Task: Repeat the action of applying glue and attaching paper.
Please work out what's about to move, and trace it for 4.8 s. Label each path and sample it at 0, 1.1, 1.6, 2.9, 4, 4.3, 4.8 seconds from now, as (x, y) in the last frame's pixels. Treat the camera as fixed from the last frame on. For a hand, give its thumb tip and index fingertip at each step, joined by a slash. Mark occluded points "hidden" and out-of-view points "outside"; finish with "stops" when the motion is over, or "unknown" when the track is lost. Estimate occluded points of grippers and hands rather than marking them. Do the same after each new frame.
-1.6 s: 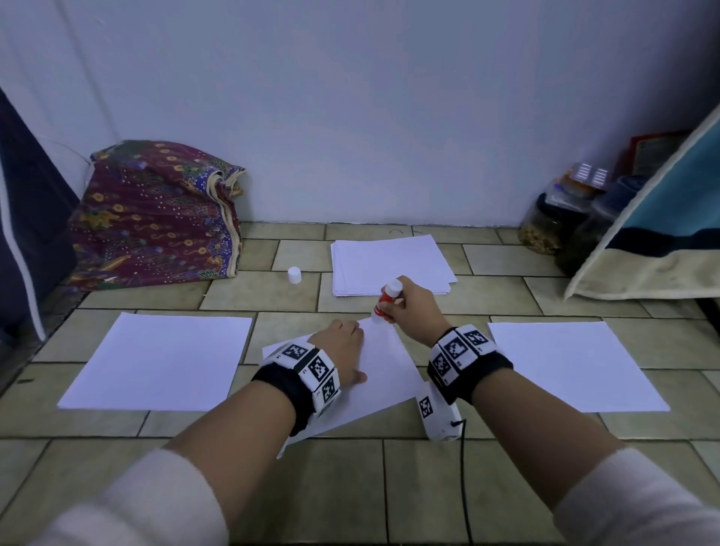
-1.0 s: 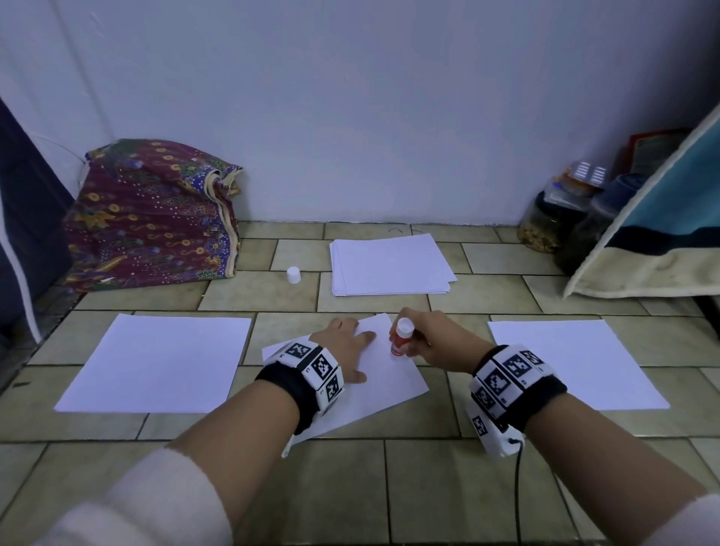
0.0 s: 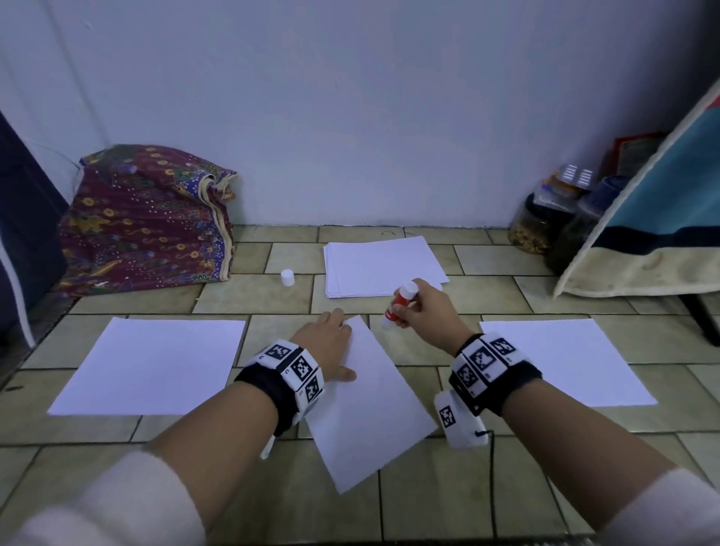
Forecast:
red and white glue stick: (399, 304) (402, 361) (437, 384) (299, 288) stops
white paper sheet: (351, 396) (354, 393) (355, 393) (370, 363) stops
white paper sheet: (565, 360) (565, 360) (565, 360) (565, 360) (565, 360) (564, 361) (558, 280)
left hand: (357, 371)/(345, 333) (353, 391)/(337, 324) (312, 352)/(336, 328) (326, 395)/(312, 331) (323, 368)/(292, 348) (328, 398)/(306, 329) (328, 396)/(313, 328)
right hand: (395, 305)/(399, 298) (406, 369)/(396, 361) (439, 390)/(434, 381) (302, 294)/(305, 279) (512, 393)/(527, 328) (522, 392)/(526, 334) (562, 304)/(567, 307)

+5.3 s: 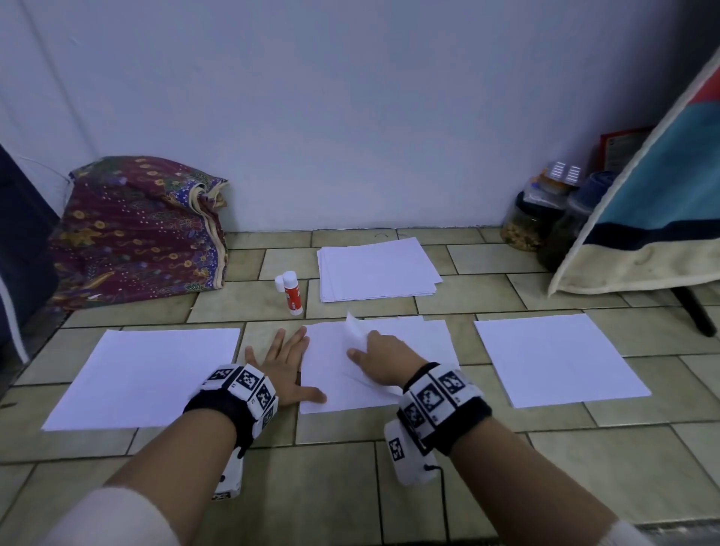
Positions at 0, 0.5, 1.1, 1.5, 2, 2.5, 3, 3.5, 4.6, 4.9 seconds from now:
right hand: (350, 346)/(369, 344) (334, 349)/(355, 344) (330, 349)/(349, 342) (328, 350)/(348, 341) (327, 350)/(350, 340) (326, 350)/(350, 339) (330, 351)/(353, 338) (328, 351)/(352, 340) (322, 354)/(343, 324) (322, 360)/(332, 344)

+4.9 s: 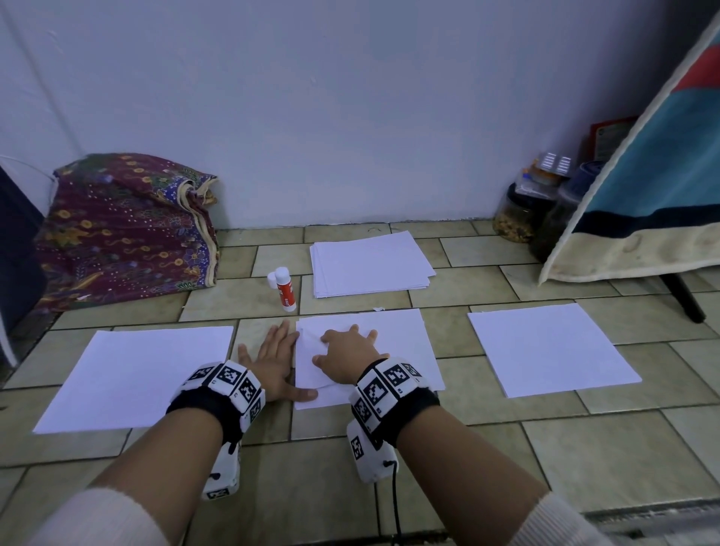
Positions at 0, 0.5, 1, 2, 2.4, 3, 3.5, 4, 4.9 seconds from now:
white paper sheet: (367, 357) (367, 356) (366, 357) (365, 357) (365, 356) (366, 357) (366, 357) (367, 406) (375, 396)
left hand: (315, 398)/(294, 331) (313, 398)/(292, 332) (313, 399)/(293, 332) (318, 399)/(288, 325) (319, 392)/(295, 326) (315, 394)/(298, 323) (318, 392)/(299, 325) (349, 389)/(340, 352) (347, 390)/(326, 336)
right hand: (316, 356)/(326, 339) (317, 359)/(323, 341) (319, 358)/(324, 341) (336, 363)/(322, 342) (332, 380)/(324, 339) (339, 364)/(336, 323) (387, 354)/(402, 316) (358, 370)/(352, 352) (389, 370)/(405, 332)

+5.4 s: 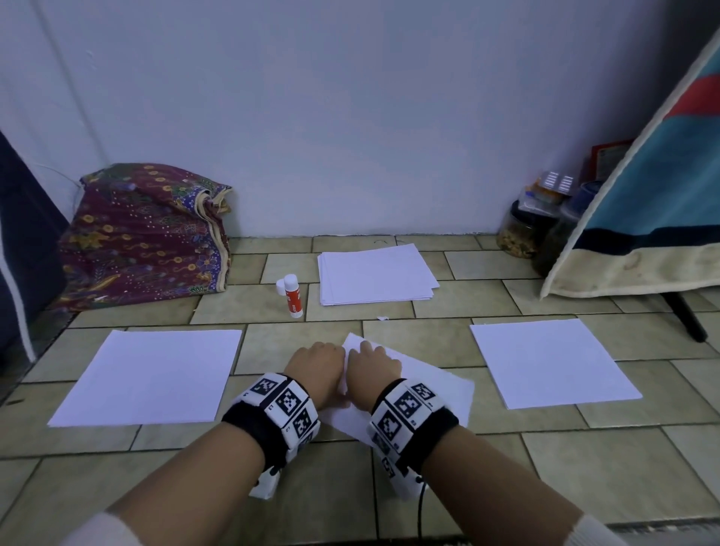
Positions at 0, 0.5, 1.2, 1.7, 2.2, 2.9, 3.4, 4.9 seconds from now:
white paper sheet: (396, 396) (383, 381) (380, 404) (381, 406) (382, 407) (366, 379) (370, 379) (382, 257)
left hand: (348, 390)/(340, 362) (350, 398)/(332, 340) (355, 376)/(347, 351) (345, 405)/(330, 344) (343, 394)/(325, 348) (322, 413)/(318, 339) (322, 417)/(317, 337) (328, 405)/(305, 333)
right hand: (353, 381)/(357, 358) (351, 384)/(352, 340) (410, 371)/(411, 348) (347, 385)/(337, 355) (381, 383)/(395, 340) (361, 410)/(346, 344) (417, 410)/(420, 322) (429, 265)/(414, 249)

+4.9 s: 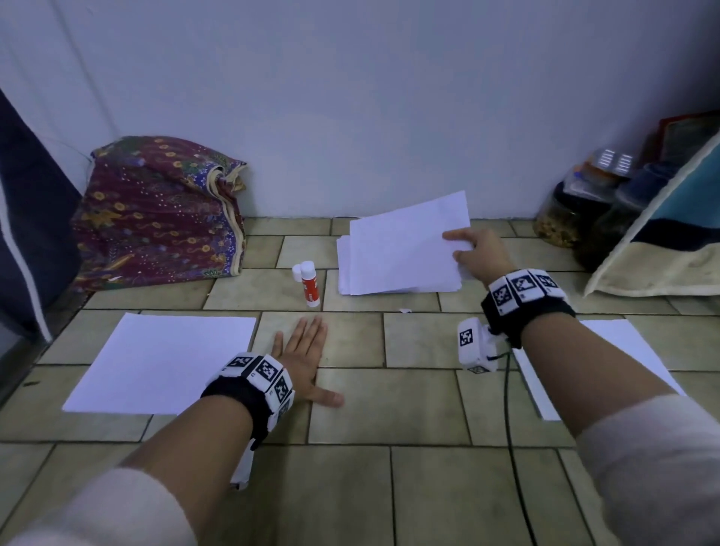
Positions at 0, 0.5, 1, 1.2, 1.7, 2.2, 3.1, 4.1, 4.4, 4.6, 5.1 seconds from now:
red and white glue stick: (311, 284) (311, 284) (311, 284) (311, 284) (311, 284) (311, 284) (311, 284) (311, 284) (314, 282) (350, 282) (405, 298)
white paper sheet: (407, 244) (391, 259) (398, 261) stops
white paper sheet: (167, 362) (167, 362) (167, 362) (167, 362) (167, 362) (167, 362) (324, 303) (344, 369) stops
left hand: (344, 401)/(322, 322) (342, 402)/(324, 323) (346, 404)/(322, 323) (343, 399)/(323, 321) (317, 374)/(306, 325) (235, 384)/(207, 336) (304, 328)/(315, 310) (352, 400)/(354, 339) (354, 402)/(353, 341) (350, 401)/(355, 339) (375, 378)/(381, 332)
right hand: (459, 254)/(443, 235) (436, 270)/(427, 252) (410, 346)/(446, 290) (441, 415)/(466, 323) (448, 432)/(466, 328) (448, 433)/(466, 327) (451, 434)/(464, 327) (320, 288)/(330, 274) (314, 277)/(317, 272) (334, 279)/(334, 276) (397, 306)/(403, 293)

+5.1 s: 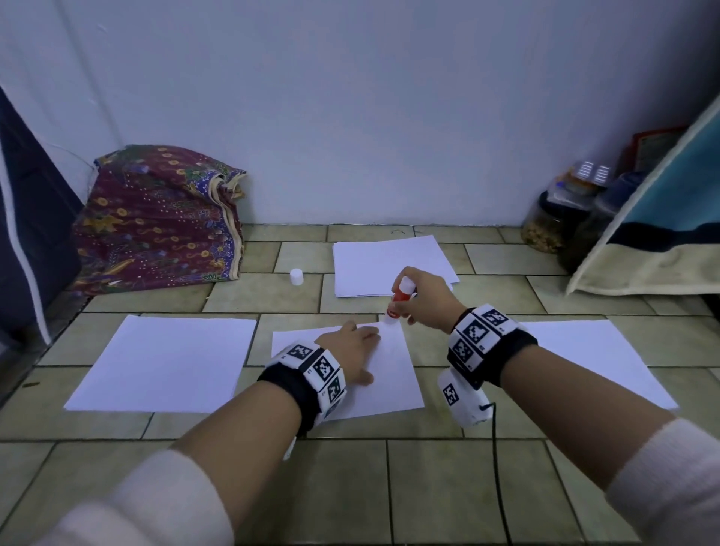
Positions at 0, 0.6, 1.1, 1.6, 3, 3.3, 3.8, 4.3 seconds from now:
red and white glue stick: (399, 299) (396, 320) (415, 367) (441, 323) (405, 361) (426, 390) (446, 313) (393, 303)
white paper sheet: (344, 370) (345, 371) (345, 371) (344, 387) (355, 384) (357, 382) (342, 380) (339, 379)
left hand: (371, 377)/(376, 334) (376, 386)/(377, 332) (376, 385)/(379, 330) (367, 369)/(366, 331) (372, 379)/(354, 327) (372, 377)/(370, 335) (377, 379)/(397, 363) (376, 376)/(363, 337)
right hand: (392, 308)/(397, 295) (395, 327)/(390, 315) (413, 378)/(407, 366) (434, 312)/(441, 319) (404, 365)/(396, 356) (424, 395)/(417, 384) (447, 308)/(450, 307) (388, 307)/(394, 292)

